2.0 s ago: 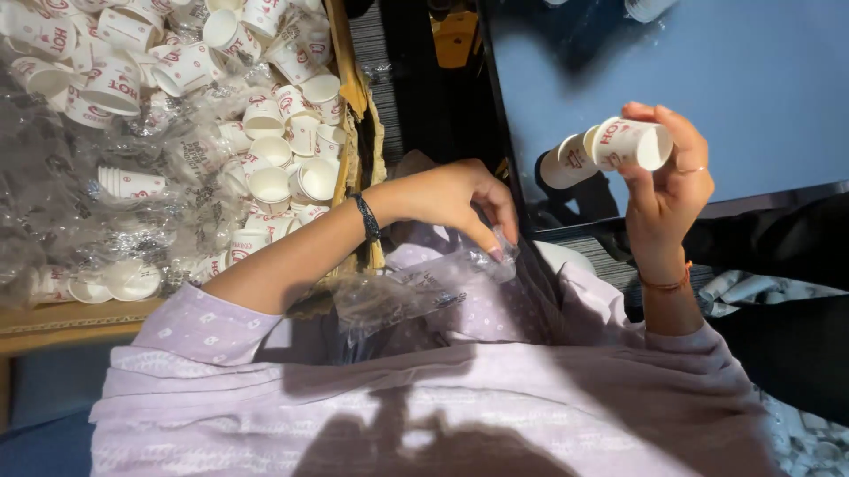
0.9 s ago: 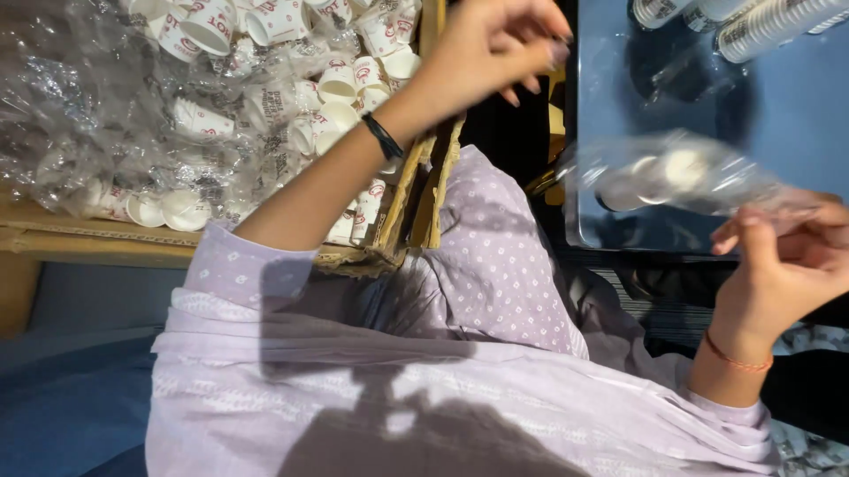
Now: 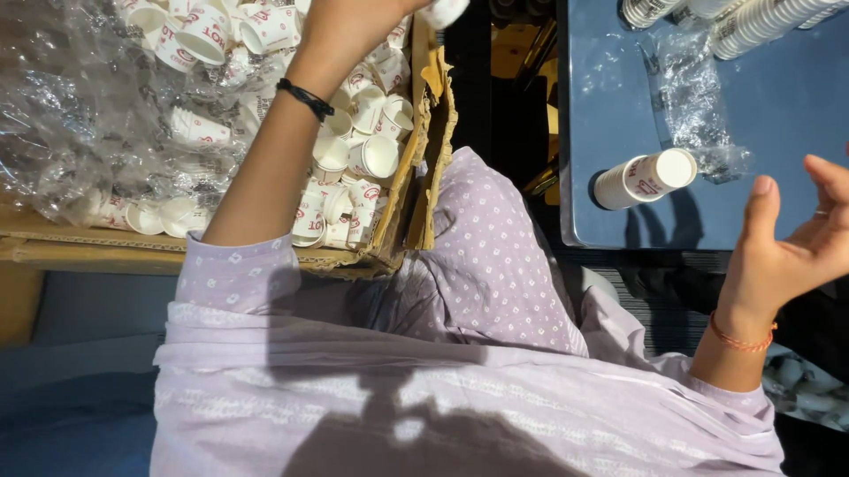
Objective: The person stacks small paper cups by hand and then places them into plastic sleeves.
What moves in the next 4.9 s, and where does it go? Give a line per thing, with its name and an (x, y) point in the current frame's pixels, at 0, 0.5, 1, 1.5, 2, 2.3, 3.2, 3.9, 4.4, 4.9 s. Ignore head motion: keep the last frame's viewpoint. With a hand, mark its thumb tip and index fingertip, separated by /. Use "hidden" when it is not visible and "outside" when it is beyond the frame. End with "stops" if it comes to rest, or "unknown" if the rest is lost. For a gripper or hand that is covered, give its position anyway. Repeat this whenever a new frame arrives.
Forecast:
white paper cup with red print: (444, 9) (673, 234) (682, 175) (684, 183) (684, 183) (684, 183) hidden hidden hidden hidden
few nested paper cups: hidden hidden hidden (510, 106) (601, 235) (602, 248) (674, 183) stops
few nested paper cups: hidden hidden hidden hidden hidden hidden hidden hidden (455, 52) (623, 247)
left hand: (430, 9)/(410, 6) (603, 221)/(595, 205) (371, 154)/(363, 124) (498, 85)/(498, 71) (585, 218)/(585, 208) (585, 233)/(586, 215) (357, 140)/(354, 109) (324, 73)/(332, 60) (433, 27)/(426, 20) (593, 225)/(573, 215)
right hand: (754, 190)/(796, 171) (645, 250)/(712, 254) (686, 187)/(696, 178) (665, 234)/(721, 209) (601, 270)/(666, 237) (588, 272)/(655, 234) (735, 201)/(788, 181) (736, 200)/(783, 175) (733, 216)/(773, 206) (594, 295)/(653, 229)

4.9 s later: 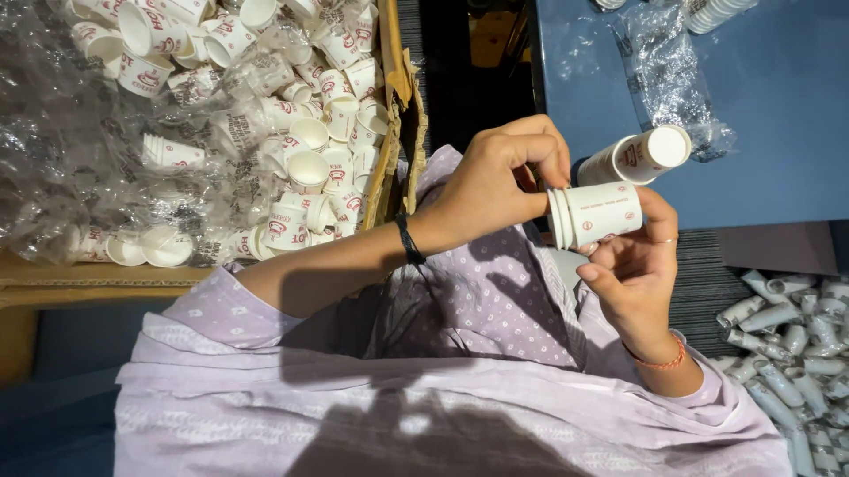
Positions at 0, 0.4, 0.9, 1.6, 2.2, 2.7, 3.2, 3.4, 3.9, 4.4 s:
few nested paper cups: (596, 215) (729, 158) (658, 142) (658, 142) (658, 142) (658, 142) (658, 142) (658, 142) (658, 142) hidden
white paper cup with red print: hidden hidden hidden hidden (346, 60) (540, 231) (556, 210) (554, 214) (564, 218) (699, 131)
white paper cup with red print: hidden hidden hidden hidden hidden (585, 219) (630, 231) (610, 239) (613, 235) (764, 127)
left hand: (568, 197)/(548, 189) (579, 176)/(593, 137) (433, 72)/(425, 58) (312, 140)/(311, 122) (329, 73)/(344, 45) (542, 215)/(575, 192) (540, 186)/(537, 172) (545, 191)/(537, 179) (567, 196)/(554, 181) (578, 192)/(594, 170)
right hand: (577, 268)/(630, 196) (669, 193)/(778, 166) (648, 185)/(756, 121) (731, 159)/(753, 144) (729, 166)/(754, 138) (567, 264)/(643, 205) (608, 245)/(650, 207) (570, 261)/(616, 214) (562, 248)/(642, 193) (690, 153)/(754, 97)

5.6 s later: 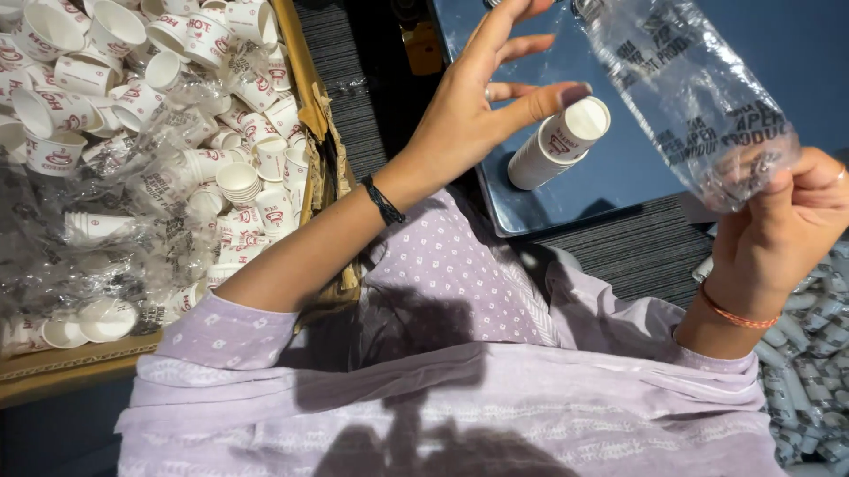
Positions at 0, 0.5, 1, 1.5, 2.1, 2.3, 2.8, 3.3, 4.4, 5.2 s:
tall stack of paper cups: (554, 146) (554, 146) (554, 146) (554, 146) (554, 146) (554, 146) (554, 146) (567, 151) (531, 116) (536, 115)
clear printed plastic sleeve: (690, 99) (702, 197) (493, 95) (552, 81) (663, 134) (684, 105) (607, 83) (601, 118) (525, 105) (534, 107)
white paper cup with red print: (577, 126) (577, 126) (577, 126) (577, 126) (577, 126) (577, 126) (577, 126) (577, 140) (503, 66) (517, 77)
left hand: (561, 101)/(546, 4) (551, 119)/(564, 105) (565, 144)/(575, 130) (482, 133)/(510, 103) (533, 121)/(548, 111) (532, 118)/(545, 114) (514, 147)/(516, 146) (575, 193)/(562, 99) (560, 194)/(475, 84) (544, 152)/(517, 156)
right hand: (773, 173)/(748, 184) (768, 185)/(717, 189) (636, 161)/(639, 154) (644, 107)/(634, 109) (618, 122)/(613, 109) (589, 132)/(585, 113) (574, 142)/(573, 138) (564, 187)/(595, 118) (579, 167)/(597, 181) (568, 164)/(583, 161)

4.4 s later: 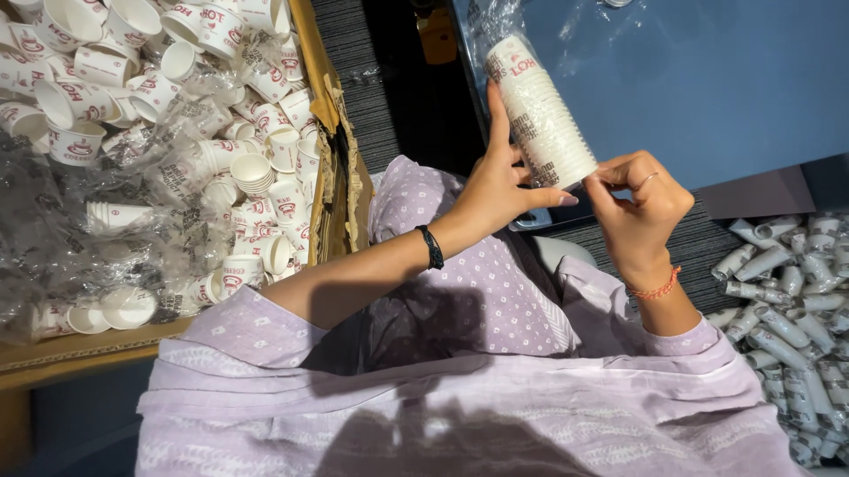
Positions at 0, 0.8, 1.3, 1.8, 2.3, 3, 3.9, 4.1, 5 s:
tall stack of paper cups: (541, 114) (545, 113) (522, 148) (496, 133) (492, 137) (542, 116) (619, 56) (597, 26) (578, 30)
clear printed plastic sleeve: (536, 103) (544, 106) (520, 145) (492, 129) (486, 132) (543, 107) (621, 50) (597, 26) (578, 30)
white paper cup with red print: (515, 64) (530, 74) (485, 122) (462, 116) (462, 123) (546, 66) (647, 21) hidden hidden
left hand: (570, 194)/(485, 82) (554, 151)/(526, 155) (585, 241)/(559, 219) (544, 179)/(541, 170) (514, 143)/(531, 130) (537, 161)/(554, 150) (525, 181)/(559, 96) (531, 185)/(561, 106) (524, 198)/(522, 171)
right hand: (590, 166)/(608, 182) (578, 164)/(594, 161) (593, 176)/(606, 182) (570, 172)/(560, 160) (540, 182)/(559, 140) (557, 188)/(588, 127) (571, 113)/(632, 75) (575, 63)/(624, 43) unknown

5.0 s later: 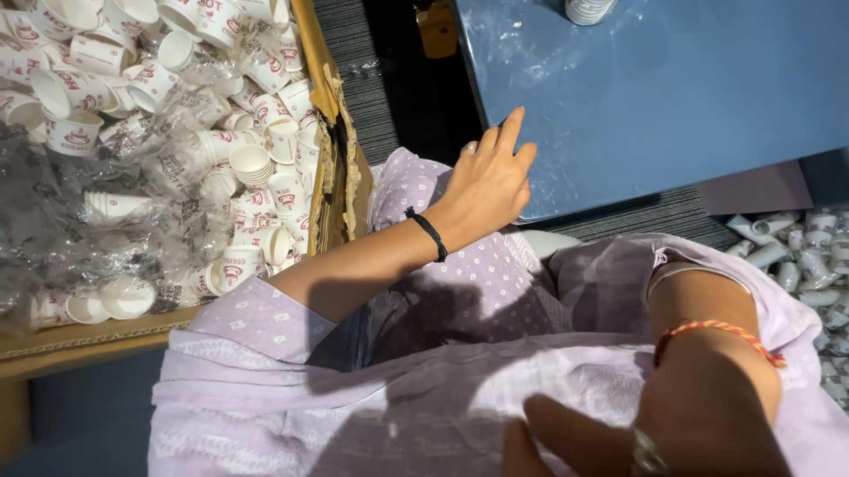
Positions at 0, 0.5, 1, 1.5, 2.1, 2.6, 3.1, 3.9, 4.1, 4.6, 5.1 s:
dented white paper cup: hidden hidden hidden hidden hidden hidden hidden hidden hidden (265, 91) (514, 196)
left hand: (523, 184)/(521, 157) (486, 45)/outside unknown

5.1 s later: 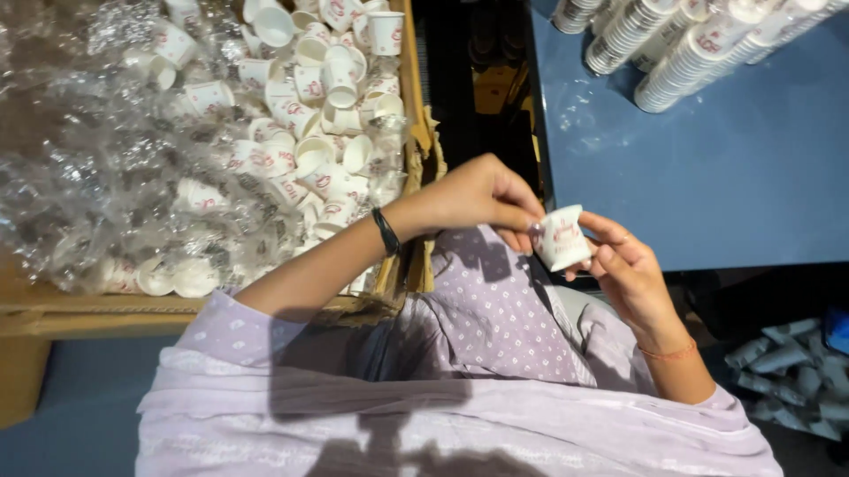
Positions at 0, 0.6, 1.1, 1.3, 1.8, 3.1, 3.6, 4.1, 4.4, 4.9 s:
dented white paper cup: (562, 238) (567, 267) (559, 251) (562, 239) (555, 233) (516, 212) (512, 218) (530, 196) (525, 184) (557, 187)
white paper cup with red print: (386, 32) (386, 32) (386, 32) (386, 32) (386, 32) (385, 33) (405, 39) (427, 46) (565, 158) (576, 187)
left hand: (528, 219)/(538, 221) (545, 241)/(549, 252) (535, 244)/(561, 222) (552, 270)/(585, 219) (568, 256)/(568, 223) (508, 236)/(506, 202) (493, 223)/(498, 196) (526, 226)/(517, 194) (536, 209)/(532, 163) (530, 225)/(540, 137)
right hand: (591, 243)/(574, 217) (594, 247)/(568, 260) (582, 256)/(560, 245) (580, 251)/(560, 246) (581, 243)/(564, 230) (426, 61)/(400, 46) (382, 47)/(373, 35) (423, 70)/(404, 0) (557, 172)/(572, 134) (560, 207)/(584, 173)

